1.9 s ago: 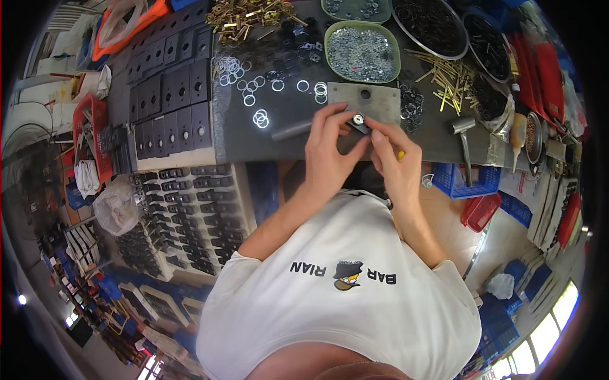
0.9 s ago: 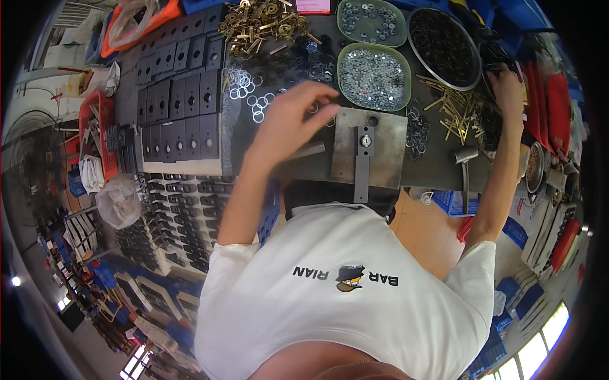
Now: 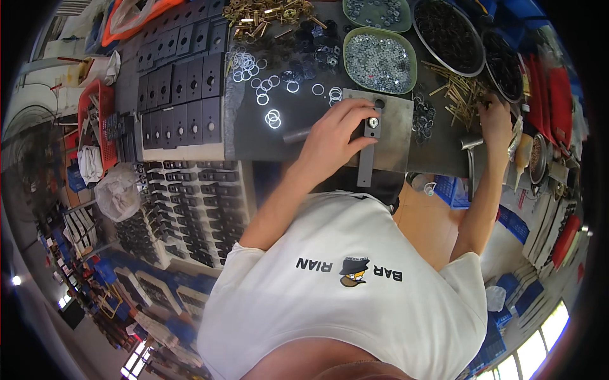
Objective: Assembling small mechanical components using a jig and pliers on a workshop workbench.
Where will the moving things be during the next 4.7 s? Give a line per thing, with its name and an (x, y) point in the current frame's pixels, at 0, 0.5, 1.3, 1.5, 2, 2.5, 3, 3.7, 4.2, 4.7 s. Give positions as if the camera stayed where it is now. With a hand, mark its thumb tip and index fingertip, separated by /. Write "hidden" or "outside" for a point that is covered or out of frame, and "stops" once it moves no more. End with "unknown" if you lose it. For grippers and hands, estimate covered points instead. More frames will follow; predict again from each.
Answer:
left hand: (373, 142)/(375, 114) (370, 138)/(371, 105) (340, 25)/(329, 7) (339, 21)/(327, 2) (339, 25)/(327, 8) (339, 25)/(324, 8) (345, 78)/(346, 60) (374, 142)/(371, 114) (311, 144)/(304, 121) (169, 96)/(152, 93)
right hand: (484, 103)/(489, 97) (500, 107)/(504, 104) (508, 110)/(509, 109) (506, 106)/(509, 103) (494, 118)/(492, 115) (487, 125)/(485, 121) (488, 111)/(487, 110) (469, 50)/(475, 50) (470, 90)/(470, 94) (455, 147)/(454, 150)

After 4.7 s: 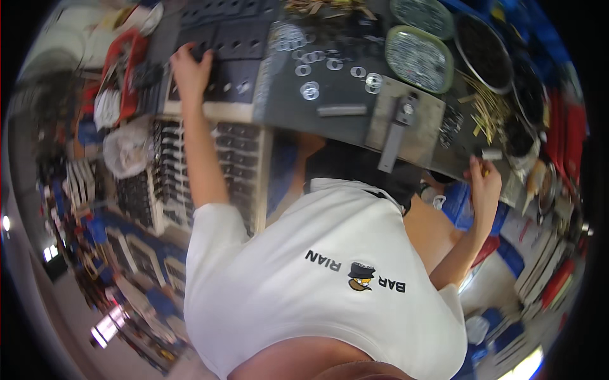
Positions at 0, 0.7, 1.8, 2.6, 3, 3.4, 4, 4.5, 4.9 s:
black rectangular lock plate: (193, 41) (195, 46) (419, 136) (421, 129) (416, 122) (427, 169) (409, 135) (412, 105) (410, 104)
yellow-handled pliers: hidden (490, 173) (475, 184) (431, 173) (422, 166) (418, 195) (502, 151) (436, 96) (439, 90)
left hand: (208, 52)/(191, 45) (195, 55)/(190, 52) (397, 167)/(408, 95) (418, 144)/(413, 89) (412, 144)/(412, 86) (407, 181)/(435, 138) (406, 155)/(414, 106) (414, 126)/(397, 69) (412, 132)/(407, 80)
right hand: (475, 158)/(474, 162) (517, 170)/(498, 172) (514, 234)/(480, 227) (416, 248)/(405, 228) (389, 249)/(400, 233) (396, 279)/(413, 259) (476, 137)/(453, 130) (415, 89)/(421, 86) (419, 83)/(424, 76)

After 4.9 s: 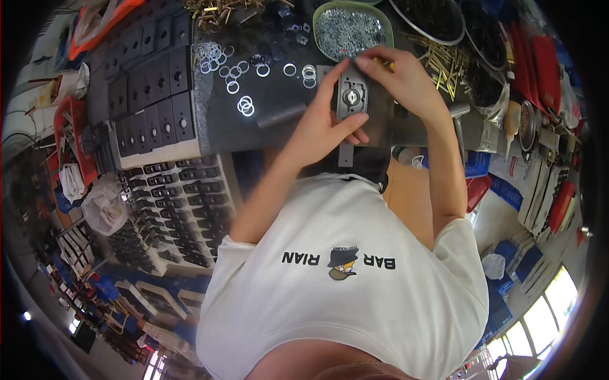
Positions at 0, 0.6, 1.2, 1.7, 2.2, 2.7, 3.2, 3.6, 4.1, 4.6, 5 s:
yellow-handled pliers: (383, 65) hidden hidden hidden hidden hidden hidden hidden (440, 125) (432, 117) (429, 126)
right hand: (357, 64)/(363, 53) outside outside outside outside outside (442, 63)/(450, 61) (447, 62)/(452, 64) (434, 118)/(436, 114) (412, 109)/(418, 94) (405, 114)/(404, 107)

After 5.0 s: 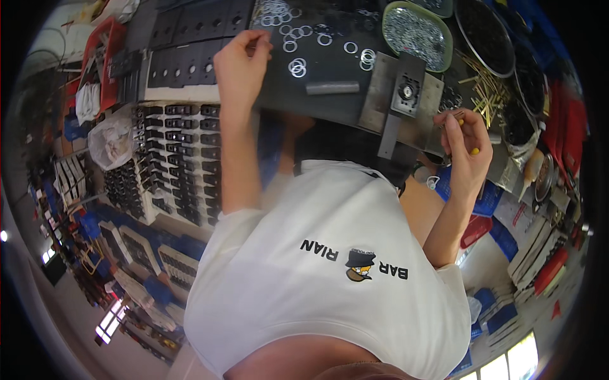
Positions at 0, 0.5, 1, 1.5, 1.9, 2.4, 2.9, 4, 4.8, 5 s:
yellow-handled pliers: (467, 136) (450, 129) (455, 109) (447, 112) (448, 105) (418, 25) (427, 31) (439, 109) (450, 122) (455, 123)
small dark metal washer: hidden hidden (262, 12) hidden hidden hidden (395, 20) (414, 82) hidden hidden
left hand: (270, 36)/(268, 34) (272, 0)/outside (274, 6)/outside outside outside (397, 23)/(395, 3) (394, 17)/(400, 16) (404, 66)/(402, 58) outside outside
right hand: (448, 118)/(448, 112) (431, 113)/(431, 106) (435, 95)/(434, 88) (426, 101)/(425, 92) (429, 94)/(427, 83) (396, 8)/(399, 18) (402, 26)/(405, 20) (415, 95)/(418, 56) (443, 90)/(429, 89) (435, 90)/(428, 86)

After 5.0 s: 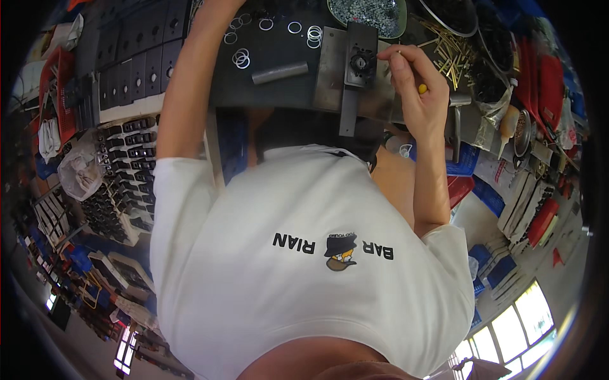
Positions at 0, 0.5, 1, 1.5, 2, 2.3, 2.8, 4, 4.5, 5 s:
dark grey lever handle with lock cylinder: (349, 107) (349, 107) (349, 107) (349, 107) (349, 107) (348, 122) stops
yellow-handled pliers: (420, 89) (394, 90) (387, 88) (387, 90) (397, 88) (428, 101) (399, 93) (435, 39) (414, 28) (458, 76)
brass cam disc with stem: hidden (307, 49) (371, 48) (370, 62) (361, 61) (379, 58) (360, 62) stops
left hand: outside (311, 55)/(310, 37) (357, 56)/(362, 35) (364, 68)/(369, 49) (353, 76)/(354, 37) (364, 90)/(331, 19) (362, 75)/(348, 18) (359, 76)/(347, 23) stops
right hand: (392, 57)/(384, 54) (363, 63)/(366, 57) (365, 63)/(370, 56) (368, 74)/(366, 59) (371, 68)/(374, 54) (393, 64)/(396, 51) (371, 68)/(374, 58) outside/(418, 33) outside/(406, 9) outside/(407, 2)

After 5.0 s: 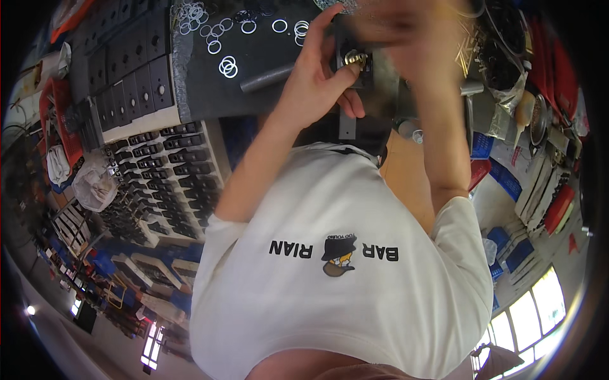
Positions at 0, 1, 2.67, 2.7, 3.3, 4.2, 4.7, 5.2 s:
dark grey lever handle with lock cylinder: (347, 123) (364, 139) (346, 111) (346, 111) (346, 111) (346, 111) (346, 111) (347, 126)
black rectangular lock plate: (353, 55) (358, 69) (345, 56) stops
yellow-handled pliers: (468, 66) (499, 105) (445, 94) (446, 93) (426, 112) (448, 116) (435, 105) (468, 67)
thin silver ring washer: (280, 26) (280, 26) (277, 29) (276, 28) (270, 34) (357, 65) (352, 64) hidden
black circlip: hidden hidden hidden hidden hidden (447, 83) (427, 74) (393, 62)
left hand: (358, 70)/(336, 14) (370, 98)/(317, 19) (276, 34)/(268, 23) (275, 34)/(268, 23) (269, 38)/(265, 32) (351, 75)/(348, 55) (348, 75)/(345, 57) (350, 79)/(317, 10)
right hand: outside (488, 94)/(493, 94) (441, 79)/(443, 76) (442, 80)/(445, 77) (411, 94)/(417, 90) (486, 127)/(471, 102) (467, 115)/(451, 92) (513, 103)/(463, 74)

